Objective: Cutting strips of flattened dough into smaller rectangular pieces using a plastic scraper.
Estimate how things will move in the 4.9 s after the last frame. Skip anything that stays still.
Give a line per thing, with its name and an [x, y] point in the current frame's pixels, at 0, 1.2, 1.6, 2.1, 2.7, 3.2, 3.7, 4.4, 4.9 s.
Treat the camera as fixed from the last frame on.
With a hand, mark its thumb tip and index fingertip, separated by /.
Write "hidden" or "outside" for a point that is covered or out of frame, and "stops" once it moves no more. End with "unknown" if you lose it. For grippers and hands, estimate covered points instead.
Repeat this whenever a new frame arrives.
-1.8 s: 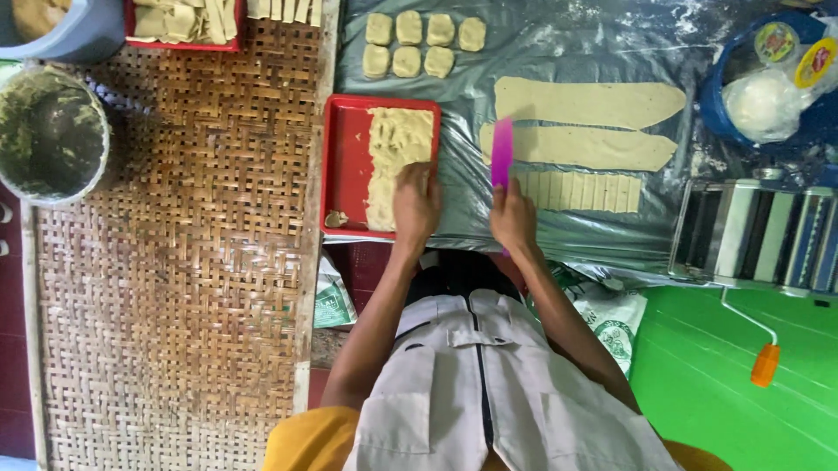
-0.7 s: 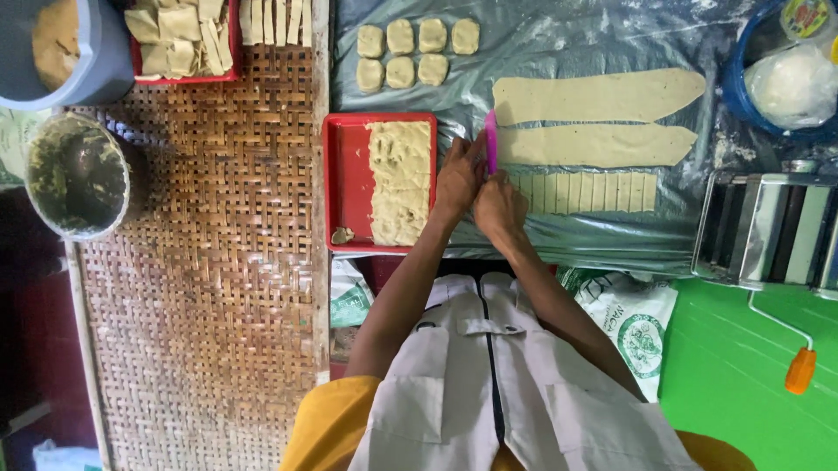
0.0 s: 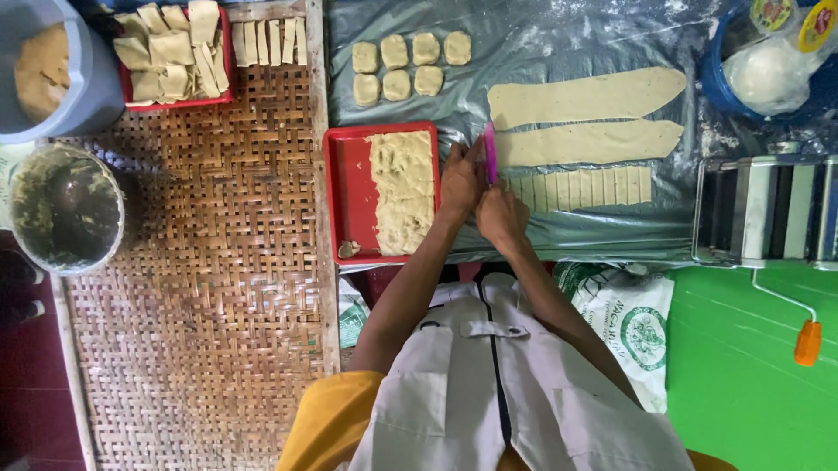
pink plastic scraper: [491, 156] [490, 196] [466, 192] [528, 200] [546, 212] [536, 179] [525, 163] [517, 166] [599, 165]
left hand: [481, 165]/[480, 138] [397, 201]/[388, 187] [354, 246]/[346, 242] [370, 211]/[380, 199] [489, 140]/[492, 136] [488, 176]/[485, 163] [463, 208]/[475, 206] [477, 204]/[487, 210] [507, 179]/[490, 174]
right hand: [487, 195]/[499, 186] [502, 229]/[498, 237] [480, 223]/[479, 234] [530, 234]/[529, 240] [547, 247]/[541, 248] [561, 197]/[566, 204] [551, 166]/[562, 166] [542, 170]/[552, 175] [602, 191]/[594, 209]

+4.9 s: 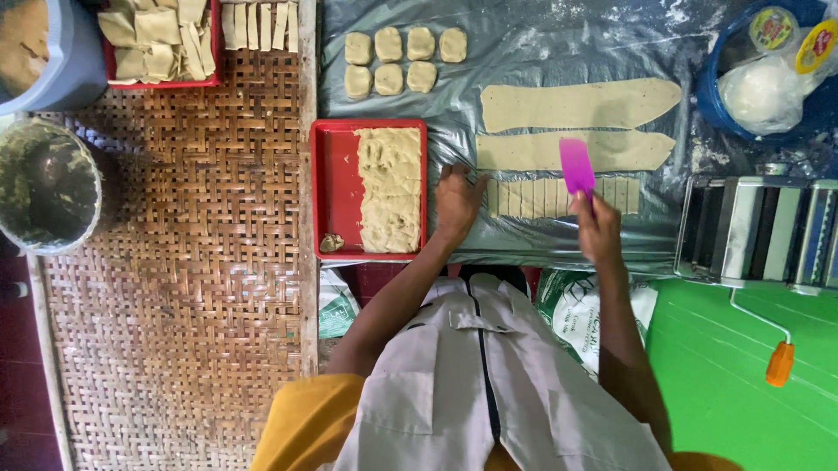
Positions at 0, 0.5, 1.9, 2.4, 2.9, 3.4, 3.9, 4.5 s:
pink plastic scraper: [577, 171] [579, 212] [493, 189] [498, 154] [495, 157] [492, 154] [493, 174] [493, 180]
left hand: [487, 180]/[470, 174] [478, 176]/[474, 176] [329, 238]/[311, 230] [454, 193]/[467, 175] [477, 170]/[480, 139] stops
right hand: [578, 198]/[570, 215] [579, 237]/[564, 254] [499, 218]/[493, 230] [497, 186]/[502, 190] [495, 191]/[501, 198] [484, 193]/[490, 199] [483, 216]/[491, 221] [488, 220]/[497, 222]

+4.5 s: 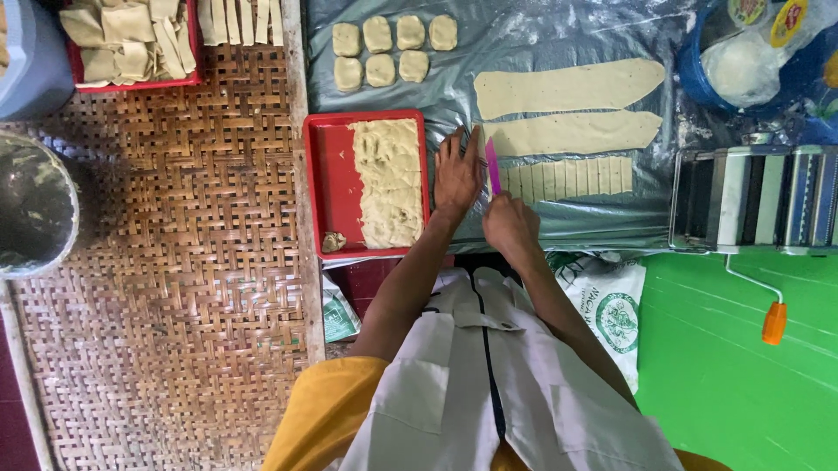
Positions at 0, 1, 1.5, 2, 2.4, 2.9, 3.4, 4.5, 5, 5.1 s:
pink plastic scraper: [492, 169] [505, 144] [501, 141] [500, 143] [498, 154] [503, 179] [496, 146] [508, 144] stops
left hand: [476, 160]/[478, 128] [495, 161]/[492, 131] [494, 161]/[492, 131] [492, 163]/[489, 133] [490, 164]/[491, 136] [491, 165]/[491, 136] [488, 167]/[490, 136] [499, 174]/[497, 140] stops
right hand: [490, 209]/[498, 211] [506, 174]/[510, 189] [502, 175]/[508, 187] [496, 178]/[502, 185] [492, 188]/[498, 196] [498, 215]/[502, 227] [493, 184]/[497, 194] [507, 176]/[510, 189] [509, 175]/[511, 187] [498, 180]/[503, 189]

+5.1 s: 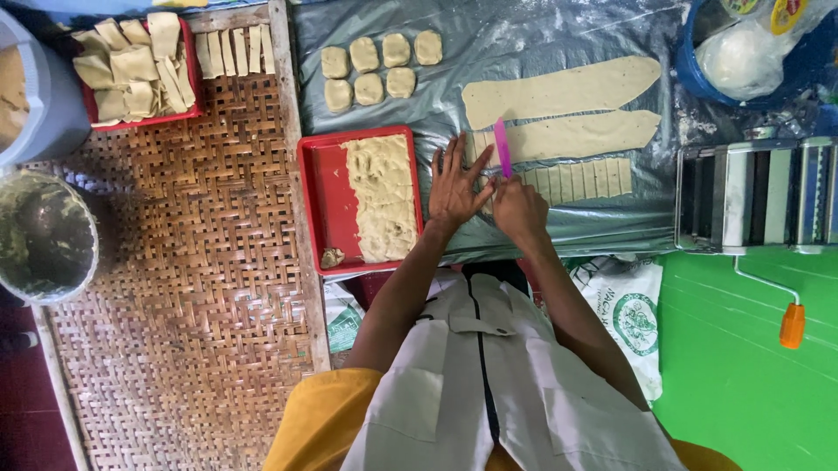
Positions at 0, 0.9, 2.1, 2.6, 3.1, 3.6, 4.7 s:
pink plastic scraper: [503, 149] [505, 170] [523, 157] [517, 151] stops
left hand: [495, 181]/[492, 148] [489, 177]/[482, 145] [492, 180]/[486, 147] [498, 181]/[492, 149] [502, 182]/[493, 152] [509, 190]/[503, 157] [508, 188]/[504, 157]
right hand: [496, 187]/[503, 196] [502, 203]/[507, 214] [525, 187]/[529, 199] [522, 182]/[525, 192] [522, 179]/[525, 188] [515, 184]/[521, 191] [508, 188]/[513, 193]

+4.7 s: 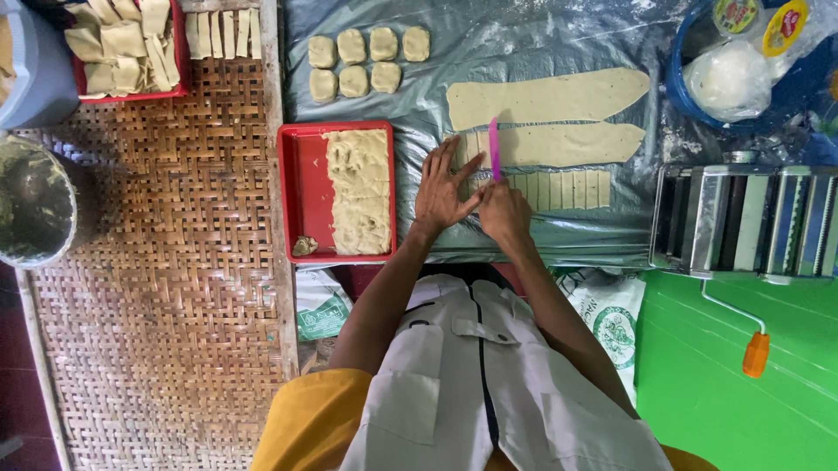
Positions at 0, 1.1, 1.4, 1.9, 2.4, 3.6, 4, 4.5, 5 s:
pink plastic scraper: [494, 149] [497, 172] [499, 189] [493, 153] [509, 155] [505, 154] [503, 160] [504, 168] [508, 180]
left hand: [486, 189]/[484, 157] [484, 184]/[478, 154] [483, 184]/[478, 154] [482, 186]/[478, 157] [487, 187]/[486, 157] [502, 174]/[498, 146] stops
right hand: [487, 188]/[494, 194] [490, 206]/[491, 219] [491, 223]/[494, 236] [485, 185]/[490, 199] [505, 186]/[509, 197] [500, 191]/[507, 200] [501, 195]/[500, 208] [502, 200]/[500, 213] [504, 212]/[504, 223]

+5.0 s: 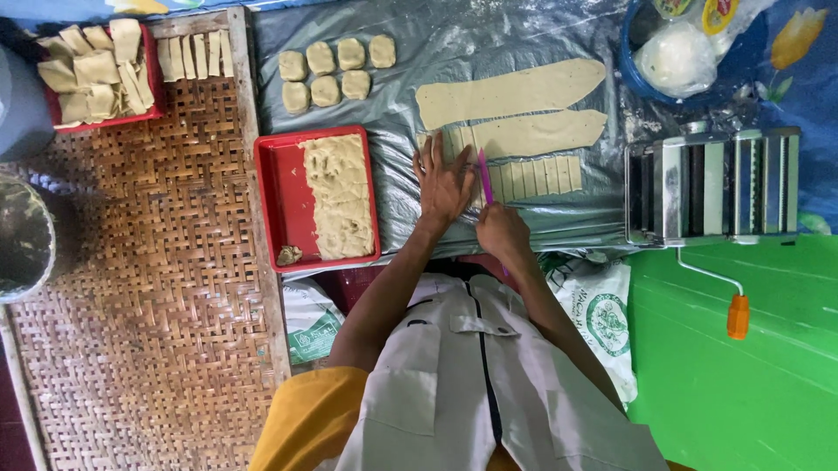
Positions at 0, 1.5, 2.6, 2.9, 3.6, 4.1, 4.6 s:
pink plastic scraper: [484, 178] [488, 151] [485, 148] [486, 156] [493, 182] [487, 146] [499, 149]
left hand: [472, 171]/[469, 150] [480, 173]/[476, 144] [480, 171]/[479, 145] [480, 172]/[479, 146] [479, 172]/[478, 149] [480, 172]/[478, 147] [488, 172]/[489, 141]
right hand: [483, 209]/[485, 221] [491, 183]/[494, 193] [480, 181]/[484, 194] [480, 195]/[484, 206] [493, 209]/[497, 224] [483, 178]/[493, 190] [499, 182]/[504, 194]

